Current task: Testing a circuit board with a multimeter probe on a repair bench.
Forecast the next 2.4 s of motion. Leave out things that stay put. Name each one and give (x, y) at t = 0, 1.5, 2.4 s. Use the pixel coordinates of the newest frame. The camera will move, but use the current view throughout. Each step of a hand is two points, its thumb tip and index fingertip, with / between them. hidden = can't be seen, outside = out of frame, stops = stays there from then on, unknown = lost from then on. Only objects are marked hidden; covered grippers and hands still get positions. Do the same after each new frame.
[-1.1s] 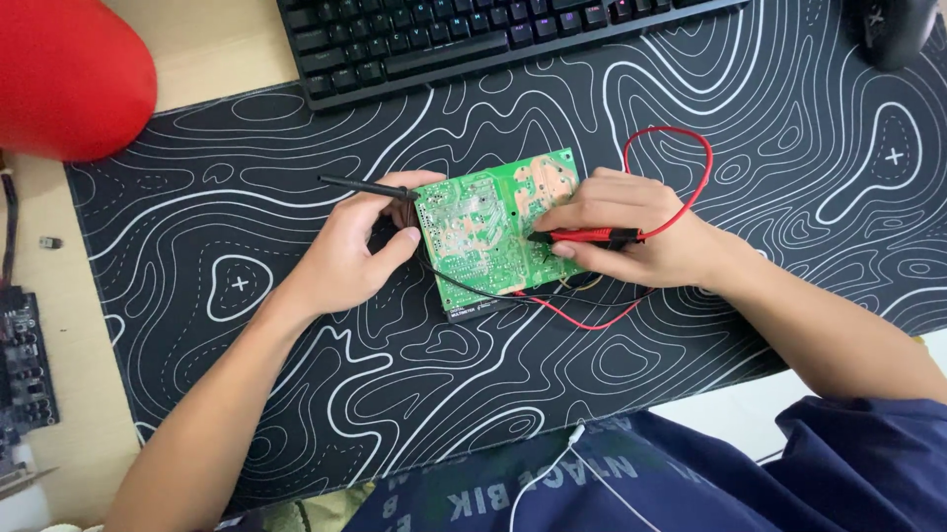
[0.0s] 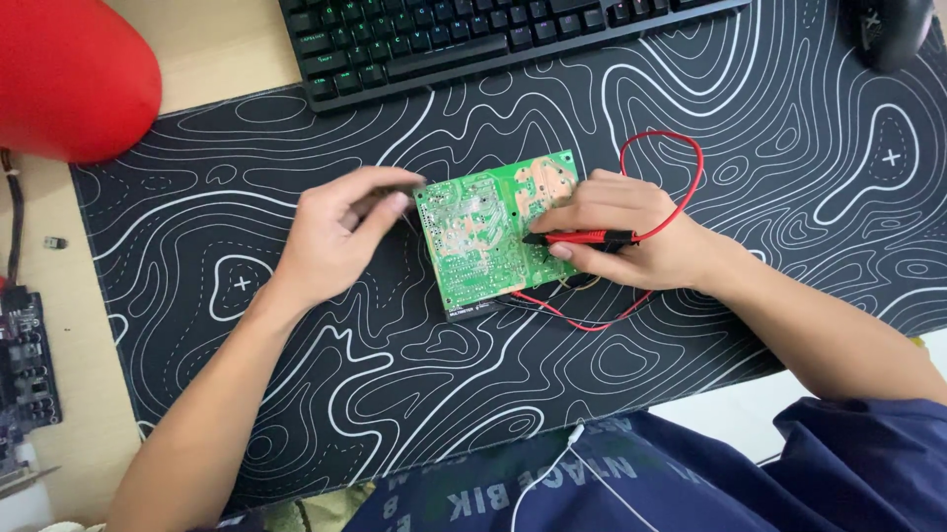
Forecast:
red multimeter probe: (583, 236) (586, 223) (591, 205)
black multimeter probe: (385, 189) (352, 160) (366, 169)
right hand: (547, 248)/(532, 236) (550, 229)/(543, 215) (558, 209)/(551, 195)

